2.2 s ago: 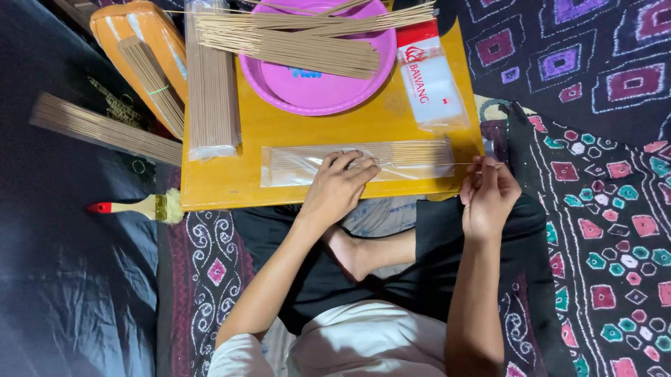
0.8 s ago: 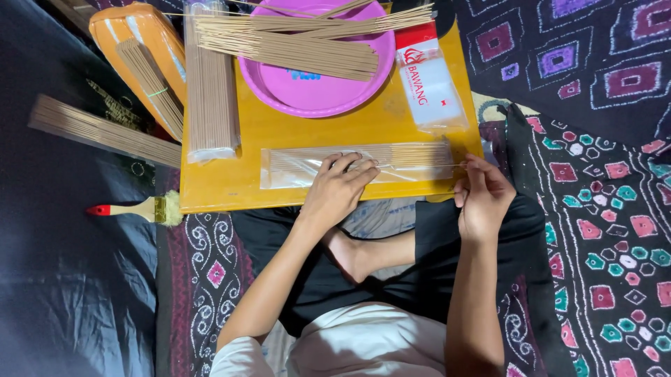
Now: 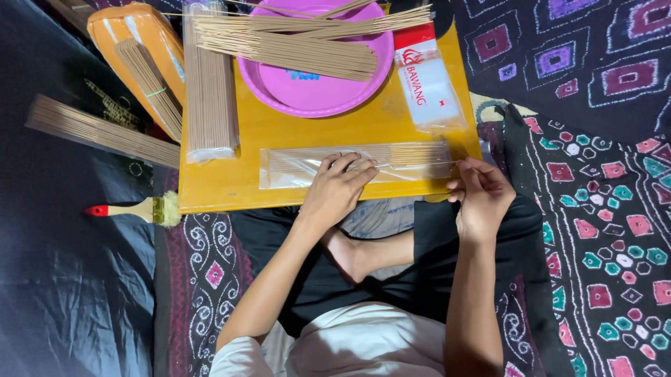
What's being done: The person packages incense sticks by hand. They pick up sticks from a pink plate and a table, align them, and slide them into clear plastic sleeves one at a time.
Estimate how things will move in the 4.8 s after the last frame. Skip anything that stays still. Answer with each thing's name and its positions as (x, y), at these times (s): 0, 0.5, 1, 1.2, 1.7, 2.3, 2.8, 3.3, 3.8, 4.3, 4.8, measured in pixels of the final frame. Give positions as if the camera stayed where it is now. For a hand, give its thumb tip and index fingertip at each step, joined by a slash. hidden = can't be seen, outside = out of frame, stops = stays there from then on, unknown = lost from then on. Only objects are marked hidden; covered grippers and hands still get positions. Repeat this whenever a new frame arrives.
left hand: (364, 177)/(377, 171) (366, 177)/(377, 169) (365, 178)/(376, 170) (364, 178)/(377, 170) (364, 178)/(376, 170) (364, 177)/(376, 170) (364, 178)/(375, 170) (324, 179)/(330, 165) (280, 185)/(279, 174) (280, 108)/(282, 100) (273, 53)/(283, 51)
right hand: (466, 164)/(467, 160) (461, 165)/(463, 162) (453, 167)/(453, 163) (451, 167)/(452, 163) (446, 168)/(447, 164) (446, 169)/(455, 159) (399, 165)/(395, 162) (387, 167)/(386, 164) (384, 164)/(382, 161) (365, 91)/(362, 89) (332, 64)/(331, 61)

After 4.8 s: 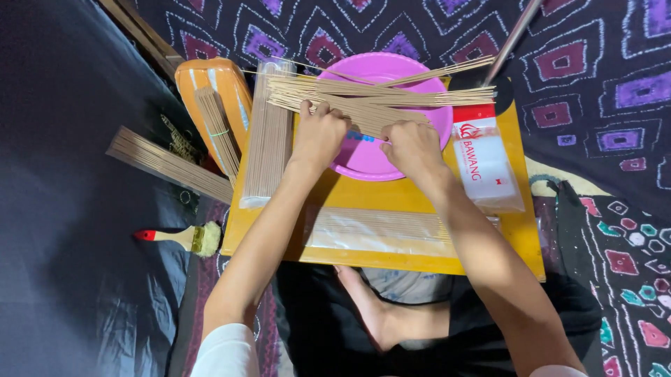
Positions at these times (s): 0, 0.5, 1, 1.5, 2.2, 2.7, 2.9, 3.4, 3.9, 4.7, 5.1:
thin tan incense stick: hidden hidden hidden (328, 81) (316, 254) (344, 266) (348, 279) (368, 270) (381, 264) (410, 267) (423, 268)
left hand: (334, 129)/(343, 128) (339, 125)/(349, 123) (342, 123)/(348, 121) (311, 91)/(313, 91) (348, 258)/(348, 246) (388, 264)/(389, 257) (405, 269)/(406, 259) (405, 270)/(413, 262) (398, 267)/(399, 258) stops
right hand: (387, 144)/(386, 141) (391, 133)/(391, 139) (392, 131)/(388, 131) (424, 171)/(413, 157) (417, 272)/(410, 249) (418, 271)/(417, 256) (415, 272)/(417, 257) (422, 267)/(417, 258) (425, 267)/(415, 259) (428, 270)/(421, 259) (438, 269)/(429, 258)

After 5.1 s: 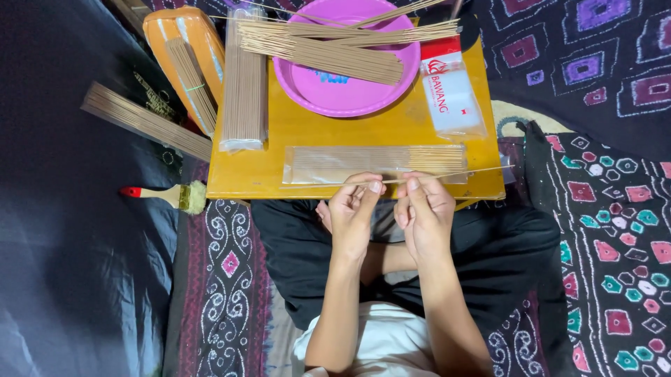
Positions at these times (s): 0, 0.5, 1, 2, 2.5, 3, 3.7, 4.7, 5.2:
thin tan incense stick: (401, 180) (415, 179) (423, 180) (440, 177) (449, 181) (454, 178) (458, 171) (538, 180) (598, 196)
left hand: (378, 184)/(380, 176) (377, 182)/(378, 174) (377, 182)/(378, 174) (378, 185)/(380, 176) (378, 185)/(378, 175) (372, 182)/(372, 174) (345, 177)/(353, 169) (407, 188)/(411, 178) (383, 180)/(385, 172)
right hand: (415, 181)/(406, 173) (416, 179)/(411, 171) (408, 182)/(402, 172) (401, 186)/(400, 174) (407, 182)/(401, 176) (423, 177)/(417, 175) (443, 172)/(428, 169) (539, 176)/(524, 177) (585, 185)/(565, 189)

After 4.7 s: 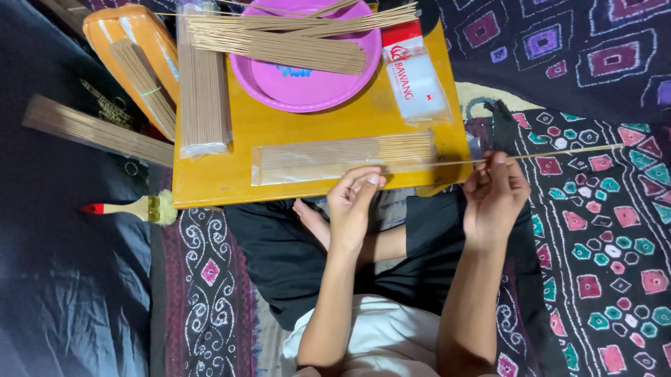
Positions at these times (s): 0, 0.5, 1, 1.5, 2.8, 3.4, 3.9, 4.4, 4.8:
thin tan incense stick: (502, 158) (559, 169) (555, 169) (533, 165) (475, 158) (467, 157) (456, 157) (441, 158) (435, 159)
left hand: (377, 178)/(380, 168) (353, 172)/(353, 164) (357, 174)/(358, 166) (357, 169)/(362, 163) (365, 166)/(366, 163) stops
right hand: (503, 154)/(490, 156) (547, 159)/(529, 164) (539, 159)/(521, 163) (517, 161)/(504, 162) (456, 155)/(446, 156) (472, 153)/(458, 159) (468, 153)/(451, 154) (464, 153)/(448, 154) (472, 154)/(456, 153)

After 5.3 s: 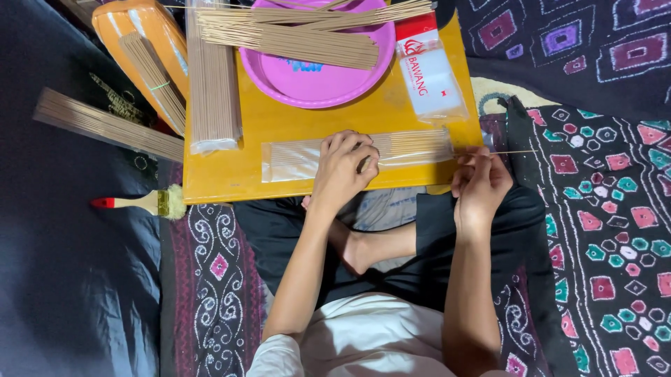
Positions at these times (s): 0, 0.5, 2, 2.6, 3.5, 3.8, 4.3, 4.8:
thin tan incense stick: (435, 158) (427, 159) (399, 162) (390, 162) (369, 163) (363, 163) (359, 163) (357, 163)
right hand: (487, 151)/(468, 151) (475, 150)/(455, 152) (472, 152)/(453, 156) (476, 153)/(458, 155) (468, 153)/(452, 153) (462, 154)/(446, 156) (459, 158)/(444, 157) (457, 159)/(445, 158)

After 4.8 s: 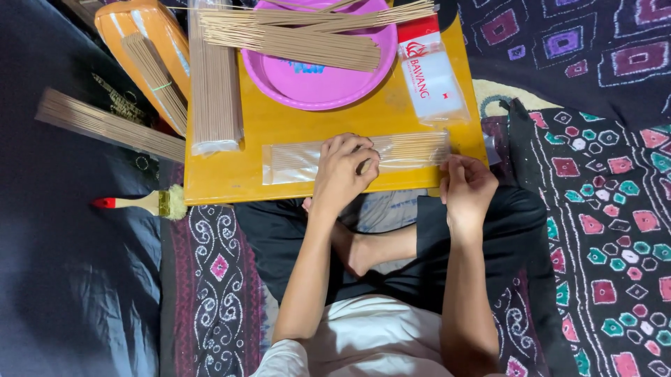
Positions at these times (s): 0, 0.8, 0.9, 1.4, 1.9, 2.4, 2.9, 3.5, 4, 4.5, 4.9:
right hand: (458, 160)/(447, 159) (451, 160)/(441, 164) (450, 161)/(442, 164) (450, 159)/(443, 158) (452, 157)/(449, 150) (447, 159)/(444, 149) (450, 160)/(446, 153) (449, 162)/(443, 156) (455, 164)/(451, 156) (457, 152)/(443, 146) (455, 143)/(445, 129)

